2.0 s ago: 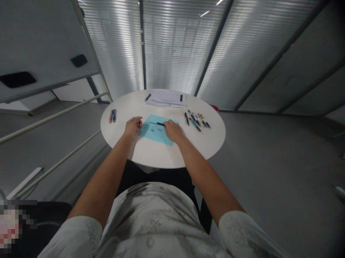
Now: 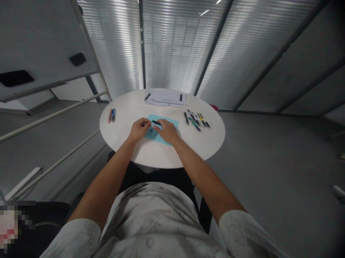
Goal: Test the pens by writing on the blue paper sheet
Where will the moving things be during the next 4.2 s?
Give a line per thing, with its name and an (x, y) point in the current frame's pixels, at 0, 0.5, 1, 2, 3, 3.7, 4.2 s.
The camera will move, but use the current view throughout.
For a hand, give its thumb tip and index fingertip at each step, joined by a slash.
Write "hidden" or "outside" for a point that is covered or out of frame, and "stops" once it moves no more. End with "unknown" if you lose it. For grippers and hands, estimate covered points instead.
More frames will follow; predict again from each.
black and green pen barrel: (157, 123) (155, 122) (155, 125) (155, 125) (163, 120) (159, 129) (157, 126)
right hand: (154, 126)/(156, 123) (157, 127)/(152, 118) (158, 129)/(151, 122) (155, 127)/(152, 125) (161, 121)/(160, 117) (157, 130)/(156, 129) (155, 128)/(154, 125)

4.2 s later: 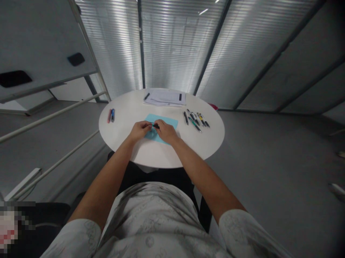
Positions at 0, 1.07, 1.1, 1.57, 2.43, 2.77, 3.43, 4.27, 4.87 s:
black and green pen barrel: (156, 126) (163, 125) (163, 125) (165, 123) (174, 119) (165, 123) (163, 126) (160, 123) (159, 126)
thin ink refill: (155, 123) (155, 123) (155, 123) (155, 123) (155, 123) (155, 123) (155, 124) (150, 121) (145, 120)
small pen tip cone: (150, 125) (151, 130) (151, 130) (148, 128) (143, 125) (142, 124) (143, 125) hidden hidden
left hand: (151, 127)/(152, 127) (153, 131)/(155, 128) (153, 131)/(155, 128) (148, 128)/(151, 127) (143, 127)/(146, 123) (142, 127)/(145, 122) (143, 126)/(147, 125) (151, 125)/(152, 125) (150, 122)/(151, 125)
right hand: (155, 127)/(153, 125) (163, 126)/(160, 124) (163, 127)/(160, 124) (167, 126)/(164, 122) (174, 122)/(173, 120) (167, 125)/(163, 121) (164, 126)/(161, 125) (160, 124)/(158, 123) (156, 125)/(156, 121)

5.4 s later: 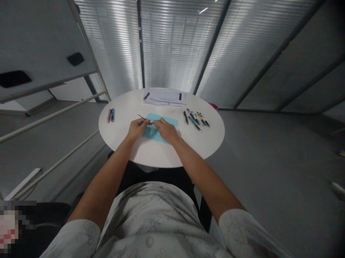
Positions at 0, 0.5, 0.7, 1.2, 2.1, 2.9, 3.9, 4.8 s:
black and green pen barrel: (156, 124) (155, 124) (155, 124) (155, 124) (161, 119) (161, 123) (160, 128) (158, 127)
thin ink refill: (145, 119) (142, 118) (142, 118) (140, 117) (158, 117) (158, 121) (156, 126) hidden
left hand: (150, 121)/(150, 125) (149, 119)/(150, 122) (148, 119)/(149, 122) (147, 118)/(148, 121) (150, 126)/(151, 125) (151, 129)/(154, 129) stops
right hand: (155, 125)/(152, 123) (155, 125)/(153, 124) (155, 124)/(153, 124) (155, 125)/(153, 124) (159, 119)/(158, 117) (158, 124)/(158, 121) (157, 129)/(158, 129) (154, 129)/(155, 127)

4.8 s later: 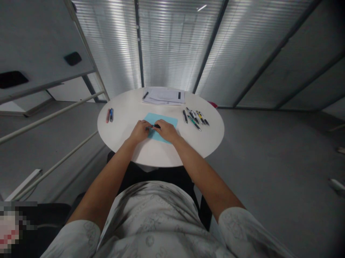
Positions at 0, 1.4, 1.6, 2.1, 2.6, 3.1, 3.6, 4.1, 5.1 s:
left hand: (148, 129)/(153, 128) (151, 127)/(152, 127) (151, 126)/(151, 125) (151, 125)/(152, 126) (151, 126)/(152, 127) (151, 125)/(152, 126) (151, 125)/(151, 125) (150, 122)/(150, 124) (149, 122)/(149, 124)

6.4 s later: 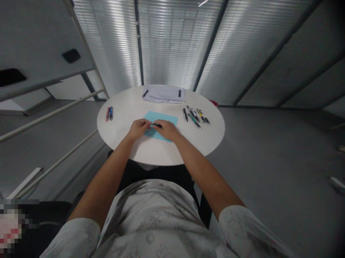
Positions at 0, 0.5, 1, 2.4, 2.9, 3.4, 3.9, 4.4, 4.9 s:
right hand: (153, 126)/(152, 125) (156, 128)/(152, 125) (156, 128)/(152, 125) (155, 129)/(153, 125) (159, 125)/(157, 121) (158, 125)/(157, 122) (161, 125)/(159, 123) (159, 125)/(157, 122) (155, 123)/(152, 122)

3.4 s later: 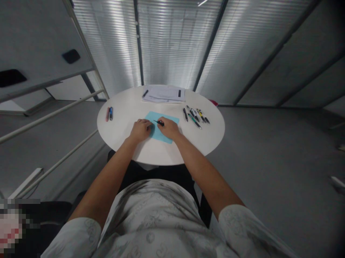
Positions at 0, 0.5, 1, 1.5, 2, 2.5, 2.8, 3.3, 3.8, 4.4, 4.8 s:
right hand: (158, 125)/(157, 122) (161, 125)/(159, 123) (159, 125)/(157, 122) (156, 123)/(152, 122) (155, 124)/(152, 124) (154, 126)/(151, 127) (153, 127)/(152, 127) (158, 129)/(155, 127) (157, 128)/(155, 128) (154, 127)/(151, 124) (157, 125)/(155, 125)

